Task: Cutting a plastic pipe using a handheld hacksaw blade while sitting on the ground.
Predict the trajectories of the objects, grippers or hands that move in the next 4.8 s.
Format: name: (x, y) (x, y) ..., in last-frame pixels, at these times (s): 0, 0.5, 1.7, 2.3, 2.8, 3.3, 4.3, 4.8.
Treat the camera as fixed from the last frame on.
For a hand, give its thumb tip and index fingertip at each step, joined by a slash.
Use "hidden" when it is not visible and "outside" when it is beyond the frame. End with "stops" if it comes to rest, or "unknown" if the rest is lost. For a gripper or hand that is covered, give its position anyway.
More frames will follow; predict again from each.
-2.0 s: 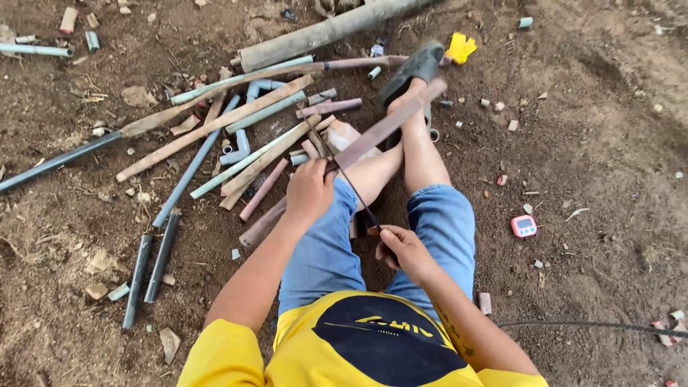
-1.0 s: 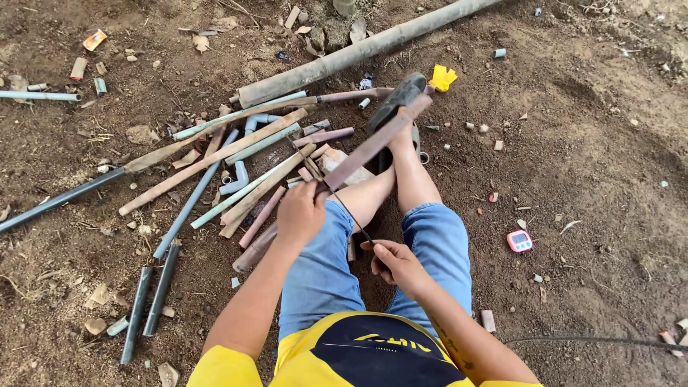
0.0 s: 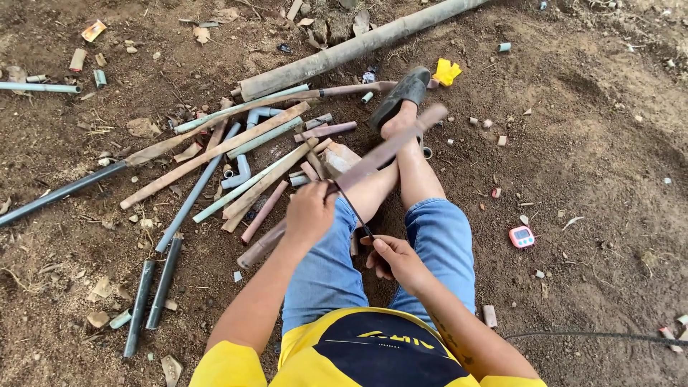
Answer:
long mauve plastic pipe: (345, 181) (346, 183) (349, 184) (341, 178) (345, 186) (350, 195) (340, 208) (336, 203)
hacksaw blade with black handle: (347, 200) (346, 201) (345, 203) (344, 197) (349, 205) (350, 204) (342, 215) (339, 215)
left hand: (335, 195)/(330, 187) (335, 197)/(330, 187) (337, 199)/(331, 186) (331, 191)/(323, 185) (334, 198)/(329, 192) (339, 210)/(337, 196) (330, 217)/(327, 205) (325, 214)/(322, 202)
right hand: (378, 240)/(364, 240) (381, 243)/(367, 244) (378, 246)/(365, 246) (383, 244)/(369, 245) (381, 242)/(367, 244) (379, 241)/(366, 243) (376, 262)/(364, 265) (374, 258)/(361, 262)

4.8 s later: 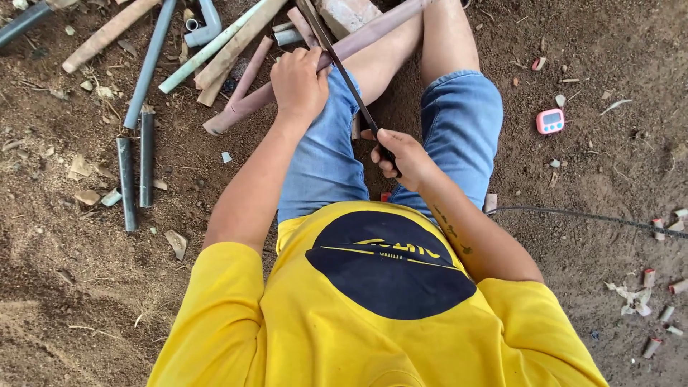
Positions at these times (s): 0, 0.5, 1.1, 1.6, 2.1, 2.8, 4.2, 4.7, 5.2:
right hand: (381, 132)/(365, 135) (383, 138)/(367, 142) (380, 127)/(367, 128) (374, 113)/(361, 112) (371, 104)/(359, 105) (383, 117)/(371, 115) (384, 116)/(372, 117) (378, 110)/(367, 112) (382, 116)/(373, 117)

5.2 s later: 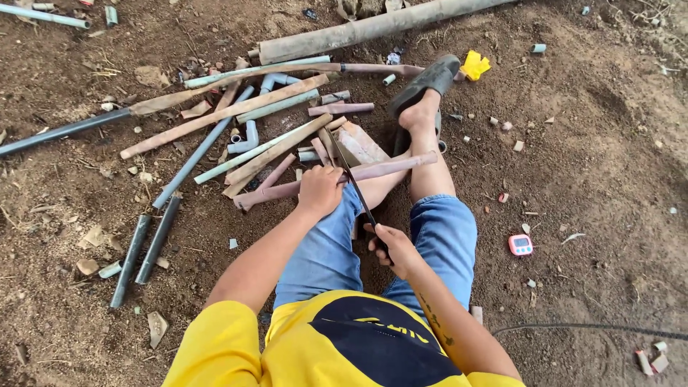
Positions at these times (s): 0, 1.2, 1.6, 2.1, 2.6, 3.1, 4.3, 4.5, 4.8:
long mauve plastic pipe: (346, 175) (351, 189) stops
hacksaw blade with black handle: (355, 185) (355, 190) (357, 195) (356, 194) (361, 199) (362, 200) (359, 199) (358, 196) (355, 190)
left hand: (341, 186)/(340, 174) (346, 199)/(345, 187) (346, 197)/(343, 185) (345, 200)/(343, 187) (346, 196)/(344, 185) (347, 197)/(347, 182) (345, 198)/(343, 187) stops
right hand: (379, 224)/(371, 226) (377, 226)/(367, 229) (383, 250)/(380, 225) (380, 248)/(377, 216) (383, 245)/(379, 215) (382, 243)/(376, 212) (378, 255)/(378, 218) (377, 245)/(375, 210) (382, 256)/(380, 219)

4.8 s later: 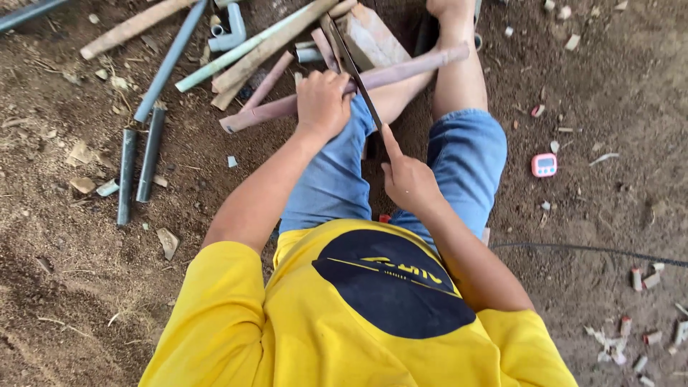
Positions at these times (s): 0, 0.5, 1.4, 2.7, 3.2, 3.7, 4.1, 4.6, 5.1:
long mauve plastic pipe: (355, 83) (354, 93) (353, 85) (354, 82) (350, 80) (354, 79) (358, 60) stops
left hand: (347, 93)/(347, 79) (352, 106)/(348, 90) (348, 98)/(345, 79) (346, 94)/(340, 78) (346, 93)/(339, 79) (348, 91)/(344, 80) (342, 79)/(339, 62) (341, 83)/(338, 66) (343, 81)/(335, 60)
right hand: (389, 169)/(390, 125) (389, 166)/(387, 131) (383, 164)/(385, 127) (377, 152)/(377, 114) (381, 156)/(381, 120) (386, 159)/(386, 122) (385, 158)/(387, 121) (381, 166)/(381, 134) (389, 175)/(385, 144)

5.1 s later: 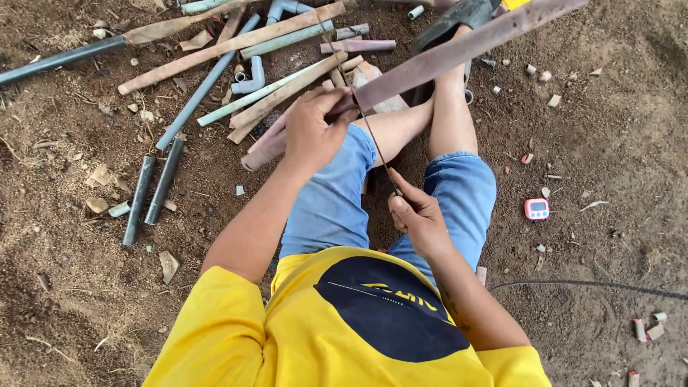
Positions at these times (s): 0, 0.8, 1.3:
long mauve plastic pipe: (371, 96) (364, 82) (376, 100)

